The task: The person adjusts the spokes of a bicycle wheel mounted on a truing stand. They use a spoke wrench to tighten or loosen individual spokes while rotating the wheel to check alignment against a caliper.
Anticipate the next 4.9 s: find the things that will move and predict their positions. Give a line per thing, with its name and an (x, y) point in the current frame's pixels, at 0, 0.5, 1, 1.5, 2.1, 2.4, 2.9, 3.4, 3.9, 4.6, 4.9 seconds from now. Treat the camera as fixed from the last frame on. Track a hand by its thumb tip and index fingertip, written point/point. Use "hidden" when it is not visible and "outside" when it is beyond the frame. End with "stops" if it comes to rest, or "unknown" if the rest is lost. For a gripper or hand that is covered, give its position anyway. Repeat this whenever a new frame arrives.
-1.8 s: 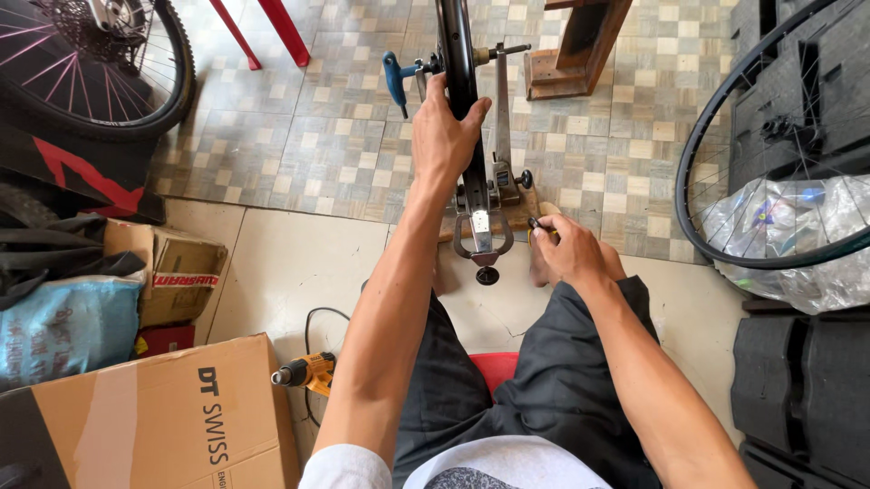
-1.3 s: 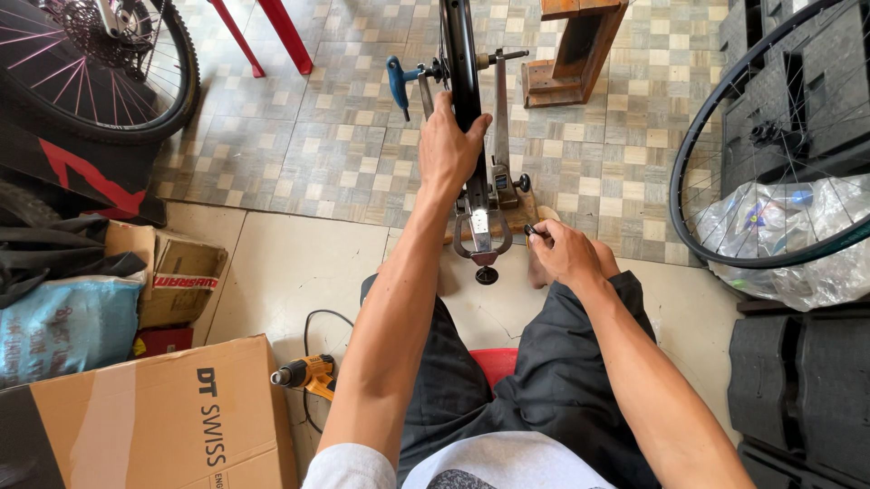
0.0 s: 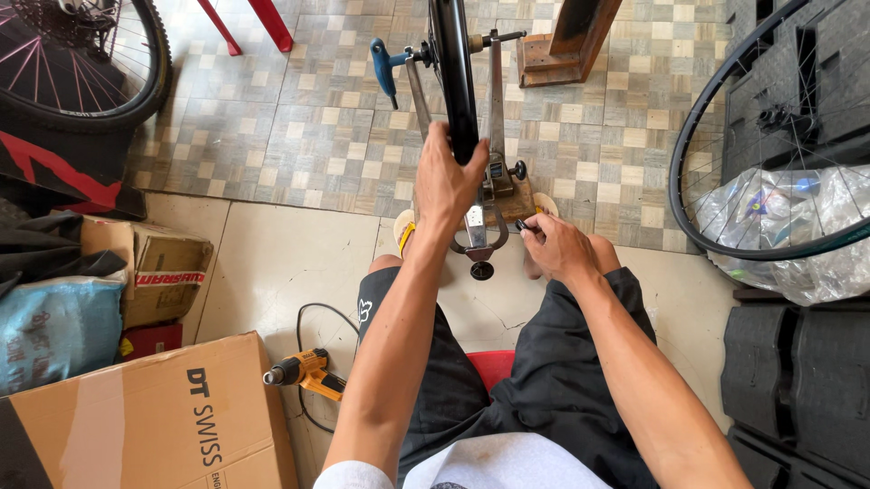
black spoked bicycle wheel without tire: (453, 54) (454, 54) (457, 52) (449, 59) (425, 96) (430, 103) (424, 99) (423, 100) (445, 89) (445, 90) (448, 98)
small black loop spoke wrench: (523, 225) (524, 227) (525, 226) (532, 218) (501, 261) (491, 274) (490, 261) (506, 245) (530, 221) (531, 262) (528, 259)
left hand: (487, 141)/(456, 135) (491, 142)/(452, 128) (495, 182)/(458, 167) (484, 174)/(453, 163) (430, 235)/(431, 226) (448, 226)/(450, 222) (449, 226)/(450, 223) (445, 226)/(446, 221) (436, 226)/(448, 226) (427, 179)/(447, 194) (418, 150)/(443, 160)
right hand: (526, 232)/(530, 225) (525, 233)/(529, 226) (525, 233)/(530, 225) (539, 218)/(535, 212) (519, 249)/(515, 257) (481, 276)/(486, 269) (481, 256)/(481, 255) (495, 267)/(520, 260) (513, 215)/(523, 203) (512, 257)/(514, 248) (513, 254)/(515, 246)

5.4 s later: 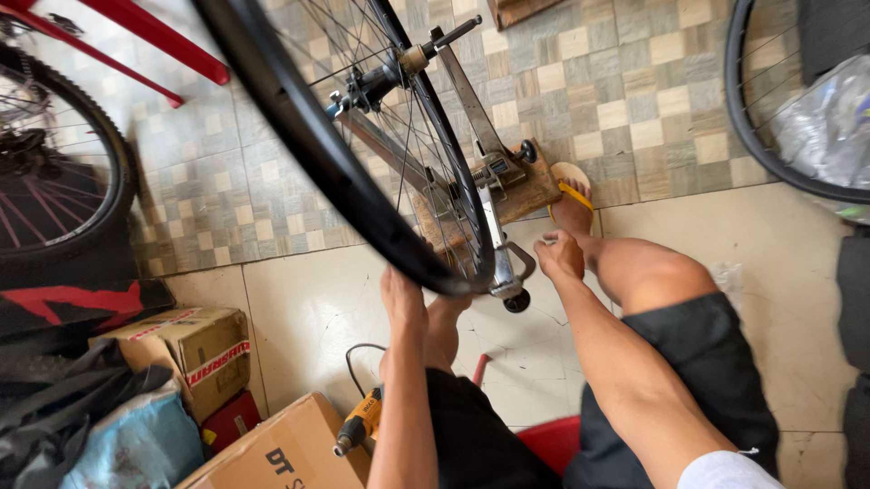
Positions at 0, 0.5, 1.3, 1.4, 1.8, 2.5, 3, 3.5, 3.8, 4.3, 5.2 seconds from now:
black spoked bicycle wheel without tire: (370, 87) (370, 87) (368, 97) (368, 103) (361, 136) (367, 101) (368, 104) (361, 130) (363, 122) stops
small black loop spoke wrench: (549, 240) (520, 229) (539, 188) (539, 203) (555, 248) (549, 259) stops
left hand: (393, 253)/(414, 244) (430, 224)/(455, 223) (429, 254)/(450, 247) (424, 251)/(447, 249) (369, 226)/(403, 200) (403, 226)/(432, 208) (397, 232)/(424, 208) (354, 221)/(402, 188) (363, 231)/(409, 208) (385, 231)/(431, 205) (364, 231)/(419, 208)
right hand: (537, 243)/(548, 238) (509, 233)/(515, 222) (520, 191)/(540, 168) (516, 209)/(530, 180) (530, 257)/(534, 229) (526, 269)/(527, 241) (526, 272)/(528, 243) (526, 276)/(527, 247) stops

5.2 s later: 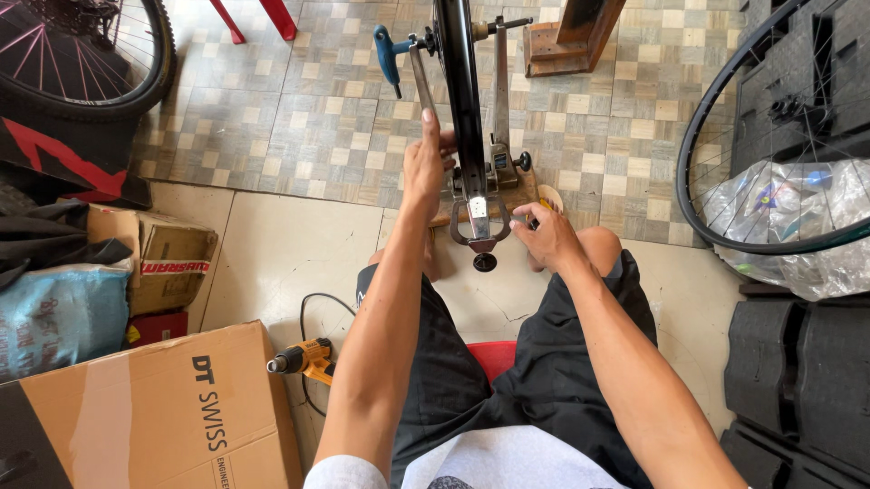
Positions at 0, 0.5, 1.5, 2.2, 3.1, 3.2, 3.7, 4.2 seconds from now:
black spoked bicycle wheel without tire: (457, 43) (444, 51) (427, 91) (504, 109) (441, 114) (435, 109) (438, 86) (437, 85)
small black loop spoke wrench: (531, 221) (541, 198) (490, 191) hidden hidden hidden (478, 204) (481, 199)
left hand: (426, 117)/(458, 138) (440, 167)/(458, 202) (467, 186)/(467, 192) (477, 185)/(474, 191) (472, 197)/(469, 209) (471, 195)/(468, 208) (456, 180)/(459, 194) (463, 190)/(460, 194)
right hand: (513, 225)/(520, 214) (523, 192)/(529, 190) (486, 190)/(491, 193) (483, 203)/(485, 199) (470, 195)/(481, 169) (469, 195)/(483, 168) (474, 204)/(475, 199) (477, 197)/(474, 195)

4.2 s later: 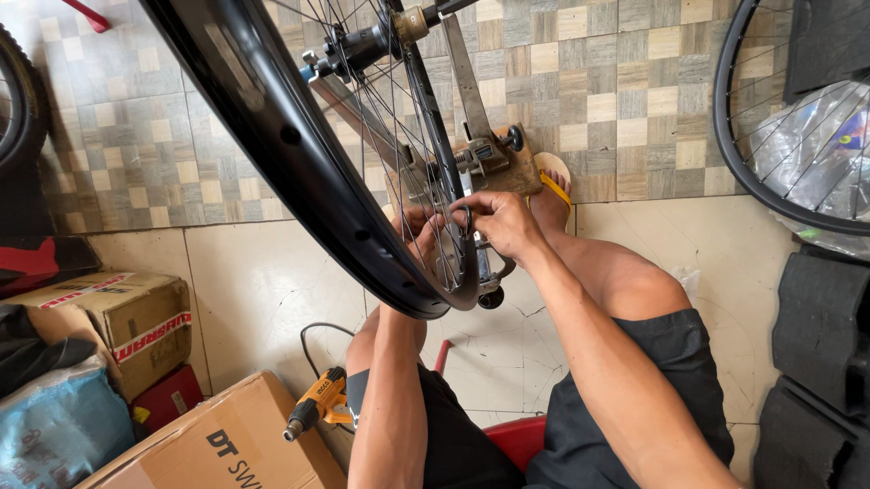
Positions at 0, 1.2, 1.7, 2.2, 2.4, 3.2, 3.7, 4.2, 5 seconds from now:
black spoked bicycle wheel without tire: (356, 60) (351, 52) (348, 51) (358, 53) (354, 53) (350, 59) (346, 96) (342, 103) (338, 58)
small black loop spoke wrench: (462, 217) (464, 224) (457, 229) (457, 239) (458, 238) (511, 210) (545, 264) (545, 275) (539, 259)
left hand: (437, 217)/(433, 215) (454, 217)/(433, 230) (448, 219)/(444, 218) (452, 228)/(454, 222) (456, 226)/(439, 237) (386, 239)/(403, 219) (381, 210)/(367, 175) (388, 213)/(370, 188) (446, 263)/(424, 238)
right hand: (457, 218)/(452, 212) (460, 229)/(453, 221) (457, 242)/(468, 240) (453, 245)/(460, 237) (458, 243)/(461, 235) (513, 224)/(519, 212) (549, 279)/(556, 263) (548, 289)/(556, 270) (540, 273)/(548, 258)

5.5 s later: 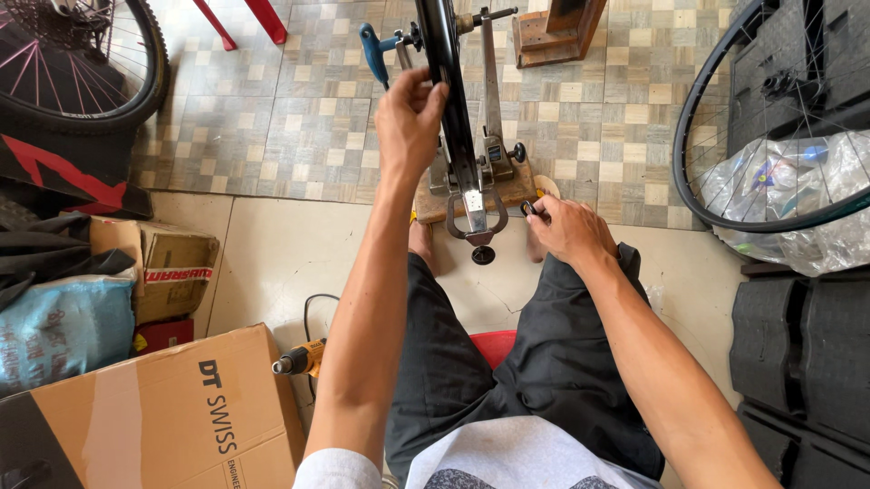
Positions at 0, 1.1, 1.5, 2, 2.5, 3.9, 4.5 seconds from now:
black spoked bicycle wheel without tire: (440, 38) (440, 35) (439, 38) (440, 40) (443, 45) (430, 85) (429, 87)
small black loop spoke wrench: (529, 209) (530, 208) (530, 211) (530, 210) (529, 209) (477, 195) (482, 198)
left hand: (441, 91)/(432, 77) (458, 167)/(455, 157) (453, 151)/(448, 143) (447, 119)/(441, 114) (456, 172)/(452, 165) (471, 193)/(471, 195) (478, 200)/(459, 209)
right hand: (531, 217)/(537, 213) (531, 217)/(539, 213) (531, 218)/(539, 215) (532, 219)/(539, 215) (530, 217)/(537, 213) (475, 199)/(484, 202) (476, 199)/(476, 199)

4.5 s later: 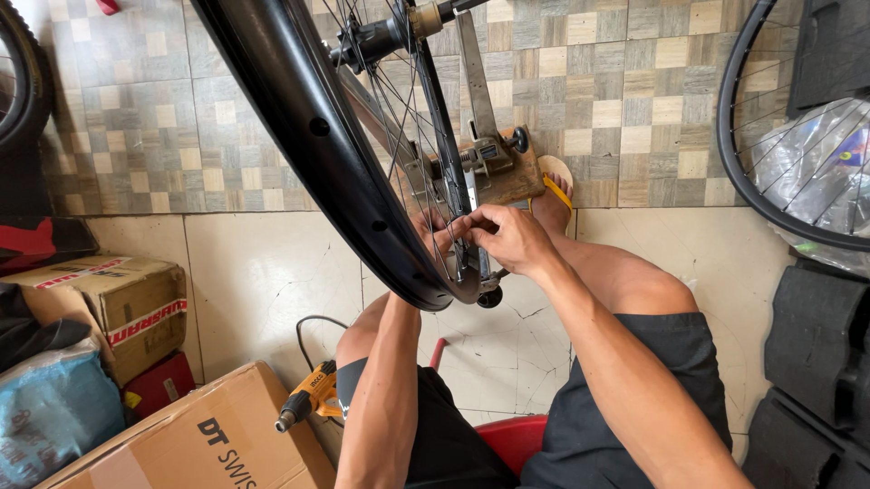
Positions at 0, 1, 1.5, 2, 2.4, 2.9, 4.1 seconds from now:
black spoked bicycle wheel without tire: (370, 52) (374, 47) (392, 73) (479, 63) (473, 56) (401, 24) (402, 76)
small black loop spoke wrench: (472, 227) (469, 215) (482, 220) (485, 205) (495, 206) (509, 208) (576, 273)
left hand: (465, 218)/(442, 232) (454, 205)/(452, 202) (459, 220)/(453, 218) (459, 202)/(449, 203) (475, 214)/(460, 198) (460, 210)/(449, 189) (428, 188)/(411, 158)
right hand: (464, 233)/(463, 227) (467, 225)/(474, 220) (470, 225)/(472, 220) (484, 209)/(484, 208) (489, 201)/(490, 198) (513, 220)/(519, 212) (581, 288)/(590, 270)

